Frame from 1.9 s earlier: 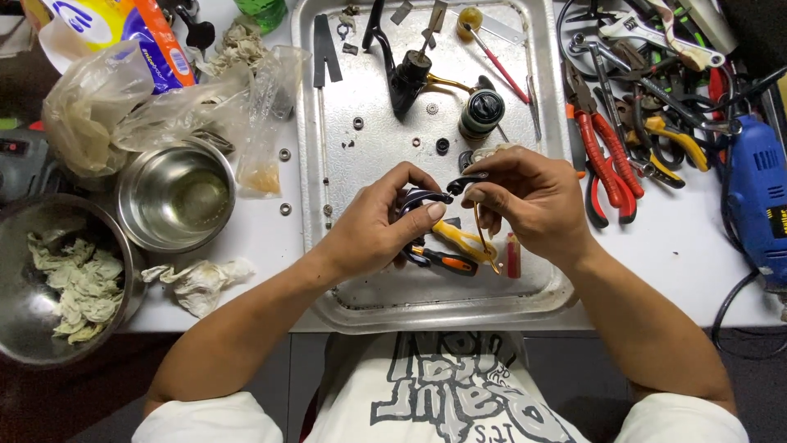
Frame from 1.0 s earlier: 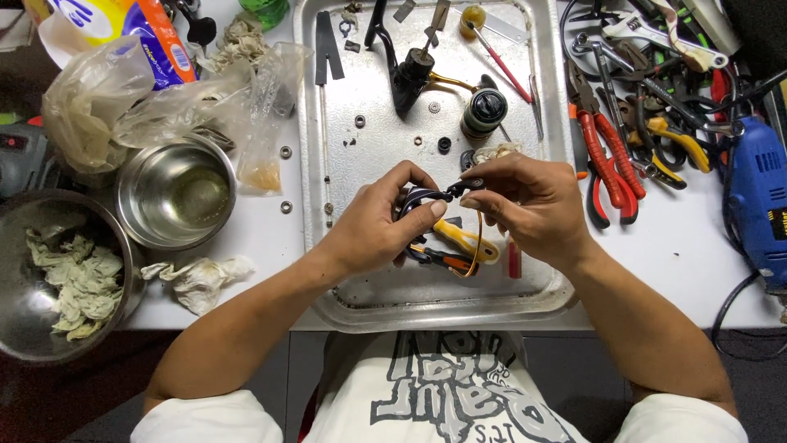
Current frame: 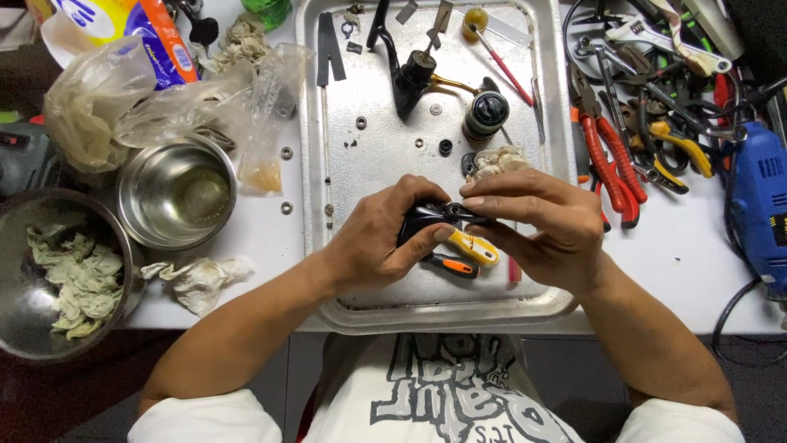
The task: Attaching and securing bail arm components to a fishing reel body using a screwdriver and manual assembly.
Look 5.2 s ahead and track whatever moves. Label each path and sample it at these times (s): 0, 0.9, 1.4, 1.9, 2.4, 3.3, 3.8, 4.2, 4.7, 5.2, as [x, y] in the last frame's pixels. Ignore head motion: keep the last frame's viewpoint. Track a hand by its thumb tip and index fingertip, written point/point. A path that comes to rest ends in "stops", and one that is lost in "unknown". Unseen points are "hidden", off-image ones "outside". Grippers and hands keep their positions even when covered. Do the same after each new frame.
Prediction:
black reel rotor with gold bail wire: [427, 221] [431, 258] [431, 264] [430, 250] [425, 244] [419, 234] [419, 240] [424, 251] [421, 250] [410, 241]
left hand: [447, 224]/[446, 195] [454, 275]/[454, 241] [452, 280]/[455, 251] [453, 257]/[459, 231] [458, 242]/[463, 217] [437, 223]/[457, 212] [441, 233]/[453, 217] [441, 256]/[443, 229] [437, 253]/[443, 227] [422, 236]/[449, 224]
right hand: [464, 223]/[464, 205] [480, 254]/[467, 269] [472, 255]/[465, 270] [471, 241]/[468, 249] [476, 242]/[469, 232] [464, 235]/[462, 233] [460, 238]/[454, 233] [463, 242]/[454, 240] [462, 244]/[455, 241] [469, 251]/[456, 242]

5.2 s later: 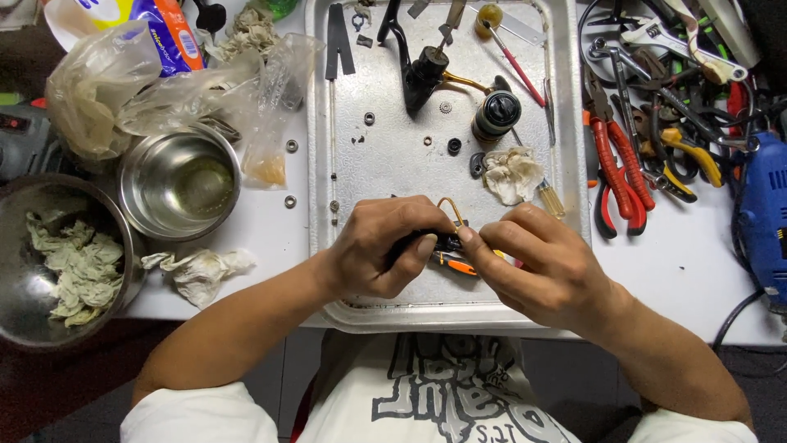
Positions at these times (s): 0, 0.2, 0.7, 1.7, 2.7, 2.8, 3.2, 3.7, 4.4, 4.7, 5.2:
black reel rotor with gold bail wire: [418, 241] [420, 235] [420, 227] [425, 242] [427, 231] [427, 229] [416, 213] [347, 159] [305, 140] [298, 138] [311, 153]
left hand: [431, 237]/[458, 226] [427, 228]/[451, 217] [430, 226]/[447, 213] [438, 248]/[438, 225] [454, 250]/[445, 213] [455, 246]/[446, 211] [442, 213]/[444, 196] [360, 154]/[364, 136] [313, 142]/[316, 111] [308, 141]/[308, 109] [324, 160]/[320, 123]
right hand: [478, 253]/[464, 244] [478, 246]/[463, 240] [464, 236]/[470, 227] [473, 252]/[473, 225] [467, 241]/[467, 218] [465, 234]/[464, 217] [467, 218]/[457, 194] [510, 171]/[526, 145] [492, 166]/[524, 144] [396, 151]/[390, 137] [384, 140]/[382, 140]

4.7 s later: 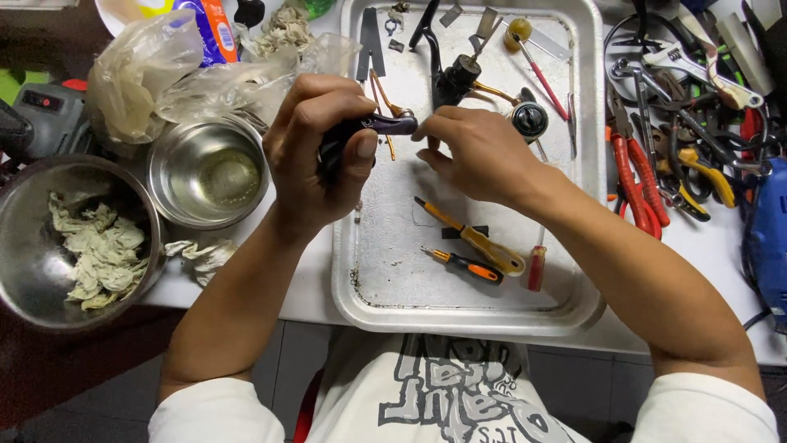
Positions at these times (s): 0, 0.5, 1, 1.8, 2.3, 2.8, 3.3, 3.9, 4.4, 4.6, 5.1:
black reel rotor with gold bail wire: [354, 133] [365, 149] [419, 192] [436, 207] [441, 204] [445, 207] [445, 214] stops
small metal screw: hidden hidden [481, 169] [460, 198] [461, 194] [475, 198] hidden hidden hidden hidden hidden
left hand: [367, 136]/[364, 106] [380, 156]/[375, 120] [436, 198]/[433, 173] [459, 218]/[454, 182] [462, 214]/[456, 180] [464, 210]/[455, 185] [466, 219]/[458, 194] [466, 216]/[456, 189] [472, 219]/[465, 189] stops
right hand: [423, 154]/[417, 141] [410, 143]/[408, 143] [477, 170]/[492, 160] [462, 196]/[467, 183] [458, 209]/[471, 188] [484, 208]/[487, 192] [475, 210]/[475, 197] [472, 215]/[469, 193] [474, 209]/[475, 198] stops

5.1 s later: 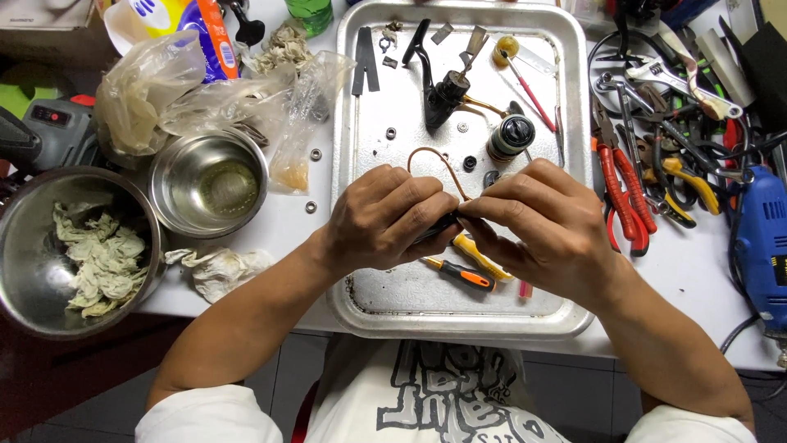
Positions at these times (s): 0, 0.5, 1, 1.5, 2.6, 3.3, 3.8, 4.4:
right hand: [463, 215]/[465, 205] [464, 223]/[463, 208] [462, 220]/[467, 208] [465, 221]/[474, 213] [482, 208]/[475, 212] [466, 216]/[471, 212] [472, 234]/[478, 214] [475, 235]/[475, 215]

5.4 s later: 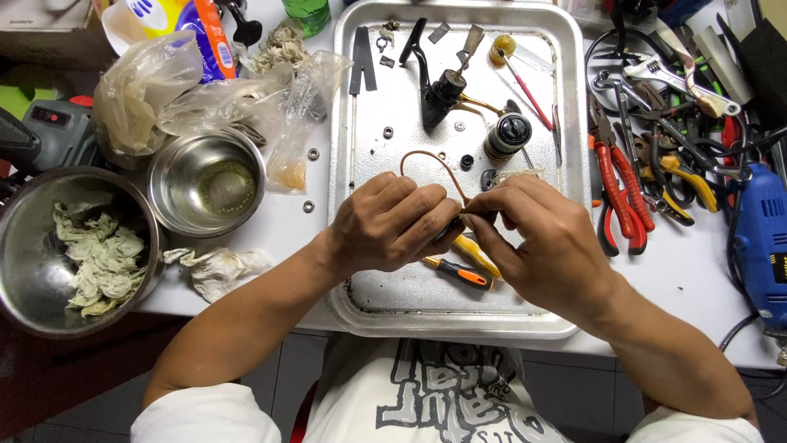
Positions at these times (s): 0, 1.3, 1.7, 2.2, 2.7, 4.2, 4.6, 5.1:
black reel rotor with gold bail wire: [438, 229] [405, 183] [399, 175] [402, 184] [402, 190] [423, 224] [427, 231] [429, 235]
yellow-handled screwdriver: [473, 251] [473, 251] [473, 251] [473, 251] [468, 246] [524, 244] [529, 245] [532, 247]
left hand: [463, 225]/[453, 203] [431, 181]/[422, 164] [423, 173]/[418, 155] [429, 184]/[425, 161] [431, 194]/[427, 167] [445, 229]/[444, 204] [450, 237]/[449, 212] [452, 238]/[451, 219]
right hand: [465, 218]/[474, 212] [512, 206]/[529, 209] [497, 224]/[504, 222] [525, 195]/[529, 186] [451, 249]/[458, 227] [537, 252]/[473, 220] [568, 244]/[486, 218] [544, 271]/[484, 220]

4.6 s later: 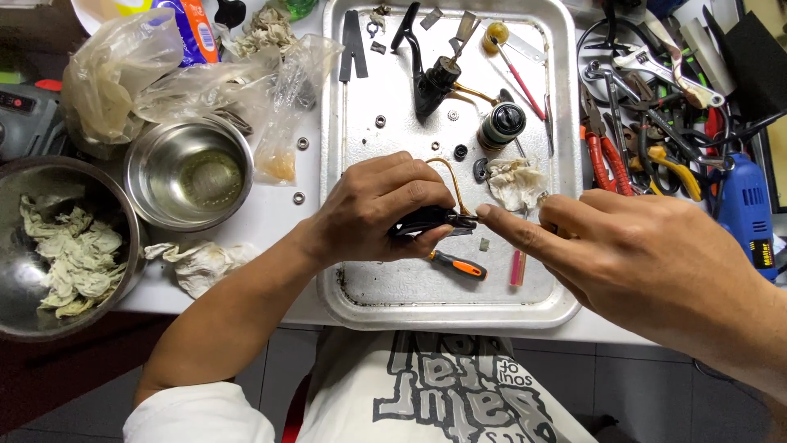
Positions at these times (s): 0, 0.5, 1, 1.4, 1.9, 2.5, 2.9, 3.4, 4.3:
left hand: [451, 227]/[449, 201] [453, 228]/[451, 209] [449, 225]/[451, 208] [451, 223]/[450, 209] [450, 225]/[450, 208] [457, 233]/[453, 213] [458, 232]/[454, 212] [460, 234]/[456, 218] [461, 230]/[455, 219]
right hand: [567, 233]/[486, 208] [542, 260]/[482, 210] [539, 254]/[478, 210] [534, 250]/[478, 213] [543, 248]/[488, 208] [550, 255]/[486, 214] [547, 258]/[485, 214] [548, 260]/[488, 214] [540, 251]/[535, 238]

